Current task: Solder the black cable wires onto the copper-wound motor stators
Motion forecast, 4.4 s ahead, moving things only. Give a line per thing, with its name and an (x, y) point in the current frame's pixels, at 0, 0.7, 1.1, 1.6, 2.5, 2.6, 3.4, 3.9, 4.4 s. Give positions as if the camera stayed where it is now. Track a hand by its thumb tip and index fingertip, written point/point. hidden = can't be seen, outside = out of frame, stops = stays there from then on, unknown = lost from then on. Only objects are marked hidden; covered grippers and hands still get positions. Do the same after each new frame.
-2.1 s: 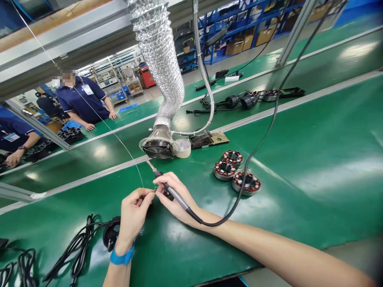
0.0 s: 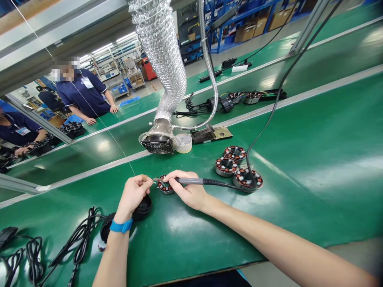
grey soldering iron: (186, 181) (188, 182) (188, 183) (180, 184) (165, 186) (164, 186) (167, 180) (185, 181) (188, 187)
right hand: (169, 178)/(164, 183) (173, 179)/(167, 186) (173, 180)/(168, 186) (165, 178)/(158, 180) (158, 183)/(145, 179) (157, 184)/(144, 180) (160, 184)/(148, 175) (167, 177)/(162, 178) (170, 181)/(166, 189)

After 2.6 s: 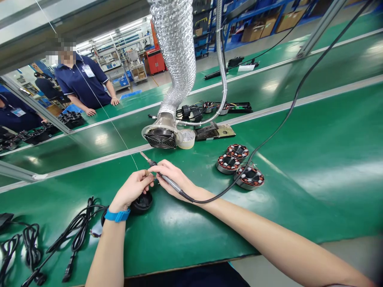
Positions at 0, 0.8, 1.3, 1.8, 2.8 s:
grey soldering iron: (167, 179) (169, 174) (189, 175) (192, 181) (195, 177)
right hand: (160, 177)/(147, 172) (162, 177)/(151, 168) (171, 170)/(166, 171) (174, 174)/(170, 181) (178, 171)/(172, 177)

